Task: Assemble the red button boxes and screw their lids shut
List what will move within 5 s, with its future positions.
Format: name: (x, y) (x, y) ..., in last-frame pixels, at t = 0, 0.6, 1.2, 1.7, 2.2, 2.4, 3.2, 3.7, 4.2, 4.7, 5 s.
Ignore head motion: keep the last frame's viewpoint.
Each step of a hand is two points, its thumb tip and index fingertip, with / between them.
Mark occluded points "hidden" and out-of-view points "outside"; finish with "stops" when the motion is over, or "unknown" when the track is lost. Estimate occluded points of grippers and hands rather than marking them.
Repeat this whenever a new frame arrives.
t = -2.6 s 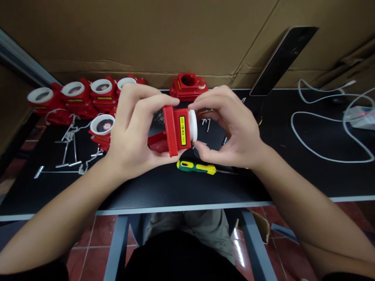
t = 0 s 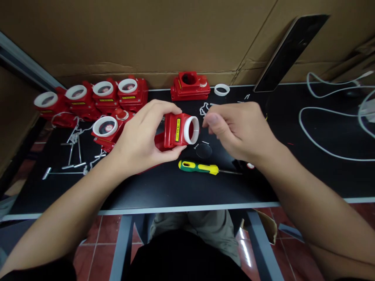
red box lid with yellow label: (175, 130) (174, 130) (174, 129) (175, 132) (177, 132) (177, 133) (161, 115) (166, 117) (163, 122) (162, 125) (162, 125)
white plastic ring: (192, 130) (190, 131) (189, 129) (192, 133) (192, 129) (192, 128) (164, 102) (162, 110) (157, 115) (154, 119) (154, 119)
red box base: (158, 145) (158, 145) (158, 145) (158, 145) (158, 145) (158, 145) (158, 145) (158, 145) (158, 145) (158, 145) (151, 154)
left hand: (182, 145)/(185, 116) (183, 146)/(183, 117) (181, 145)/(184, 116) (186, 149)/(187, 118) (186, 145)/(188, 117) (185, 143)/(192, 117) (165, 122)/(159, 89) (160, 125)/(161, 101) (155, 125)/(154, 107) (145, 129)/(144, 114) (139, 175)/(130, 152)
right hand: (200, 119)/(205, 130) (195, 141)/(184, 125) (190, 144)/(186, 118) (194, 145)/(186, 127) (187, 149)/(196, 127) (180, 148)/(196, 128) (204, 106)/(208, 119) (222, 109)/(207, 114) (252, 112)/(237, 118) (230, 161)/(223, 160) (223, 173)/(216, 171)

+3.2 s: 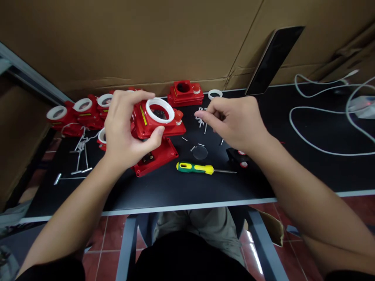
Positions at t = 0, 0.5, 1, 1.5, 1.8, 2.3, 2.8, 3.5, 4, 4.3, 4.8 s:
red box lid with yellow label: (158, 122) (164, 123) (162, 127) (161, 131) stops
white plastic ring: (160, 111) (160, 117) (156, 122) (153, 126) stops
red box base: (155, 157) (155, 157) (155, 157) (155, 157) (151, 157) (166, 163) stops
left hand: (162, 128)/(155, 101) (158, 130)/(159, 109) (154, 130)/(153, 114) (145, 135)/(144, 121) (141, 177)/(132, 156) (158, 193)/(158, 182) (163, 184)/(155, 167) (164, 185)/(158, 170) (163, 185)/(159, 170) (163, 186)/(162, 172) (164, 185)/(162, 172)
right hand: (197, 112)/(202, 123) (214, 114)/(201, 118) (241, 115)/(228, 120) (225, 161)/(219, 160) (219, 172)/(213, 171) (220, 150)/(213, 148) (203, 158)/(195, 148) (201, 158)/(195, 145) (186, 167)/(174, 159) (201, 158)/(193, 147) (242, 164)/(243, 158)

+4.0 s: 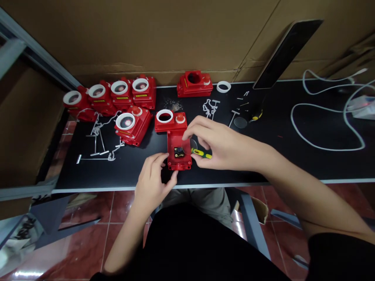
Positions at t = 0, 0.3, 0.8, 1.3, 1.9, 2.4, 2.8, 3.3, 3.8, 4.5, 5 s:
black button insert with red center: hidden hidden (239, 144) (242, 143) (179, 149) stops
clear glass disc: (210, 140) (210, 140) (210, 140) (210, 140) (210, 140) (210, 140) (210, 140) (210, 140) (212, 142) (206, 136) (177, 146)
right hand: (195, 153)/(184, 146) (207, 147)/(200, 136) (242, 153)/(243, 148) (234, 142)/(235, 137) (182, 151)/(174, 146) (181, 153)/(170, 143) (209, 128)/(200, 125) (215, 149)/(213, 135) (216, 149)/(211, 133) (214, 142)/(199, 116) (187, 152)/(168, 128)

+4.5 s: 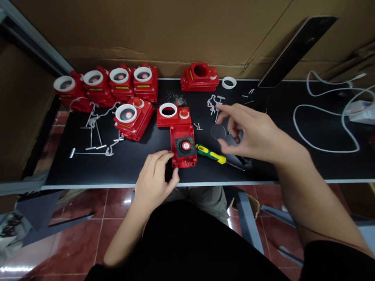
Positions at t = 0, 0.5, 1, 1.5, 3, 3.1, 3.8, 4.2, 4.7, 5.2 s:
red box lid with yellow label: (174, 116) (174, 116) (174, 116) (174, 116) (201, 91) (198, 111) (183, 129) (184, 135) (188, 139) (187, 143)
white plastic ring: (168, 110) (168, 110) (168, 110) (168, 110) (219, 85) (213, 111) (194, 126) (196, 136) (190, 145) (188, 146)
clear glass disc: (219, 132) (186, 142) (187, 142) stops
left hand: (173, 166)/(174, 155) (172, 166)/(174, 156) (163, 164)/(169, 156) (163, 164)/(171, 157) (153, 167)/(160, 170) (159, 158)/(161, 152) (185, 158)/(184, 96) (195, 183)/(178, 104) (181, 166)/(185, 127) (184, 160)/(188, 135)
right hand: (219, 139)/(206, 111) (192, 149)/(173, 122) (190, 149)/(176, 120) (188, 151)/(174, 122) (210, 103)/(190, 76) (218, 118)/(190, 102) (204, 133)/(178, 127) (190, 158)/(189, 123) (192, 157)/(187, 134) (193, 156)/(189, 139)

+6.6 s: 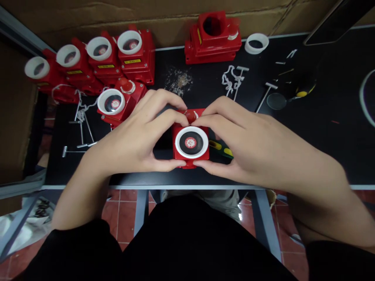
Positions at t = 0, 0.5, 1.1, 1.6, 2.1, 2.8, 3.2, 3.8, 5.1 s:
white plastic ring: (192, 142) (191, 142) (192, 142) (193, 143) (191, 144) (190, 143) (189, 143) (186, 140) (190, 135)
left hand: (189, 163)/(189, 132) (190, 166)/(190, 132) (185, 162)/(191, 148) (185, 167)/(195, 150) (188, 163)/(187, 149) (182, 162)/(186, 147) (180, 165)/(185, 150) (180, 165)/(182, 149) (181, 153)/(192, 142)
right hand: (197, 159)/(193, 135) (198, 158)/(193, 133) (198, 156)/(194, 129) (196, 159)/(194, 135) (193, 159)/(190, 133) (191, 164)/(188, 133) (191, 163)/(187, 132) (171, 163)/(199, 134) (190, 156)/(199, 129)

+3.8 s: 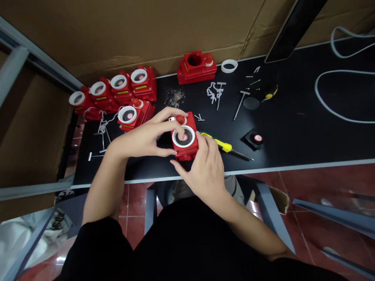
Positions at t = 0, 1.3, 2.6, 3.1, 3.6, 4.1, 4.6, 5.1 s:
red box lid with yellow label: (184, 135) (182, 134) (180, 136) (181, 136) (180, 136) (181, 134) (185, 123) (184, 128)
white plastic ring: (183, 137) (186, 133) (185, 135) (185, 135) (183, 135) (184, 132) (187, 120) (187, 125)
red box base: (186, 142) (185, 140) (184, 142) (184, 142) (184, 142) (186, 139) (188, 129) (187, 132)
black button insert with red center: (185, 137) (186, 134) (184, 135) (185, 136) (183, 136) (184, 133) (187, 122) (187, 125)
clear glass disc: (185, 137) (186, 133) (185, 135) (185, 136) (183, 135) (184, 133) (187, 121) (186, 125)
left hand: (180, 155)/(180, 143) (180, 147)/(187, 137) (182, 153)/(185, 126) (183, 155)/(181, 127) (185, 154)/(181, 129) (186, 151)/(178, 129) (190, 140)/(185, 118) (188, 141)/(182, 123)
right hand: (173, 158)/(193, 132) (188, 150)/(192, 128) (188, 154)/(192, 128) (187, 154)/(191, 131) (187, 155)/(191, 132) (226, 150)/(225, 144) (210, 126)/(203, 108) (191, 141)/(185, 119)

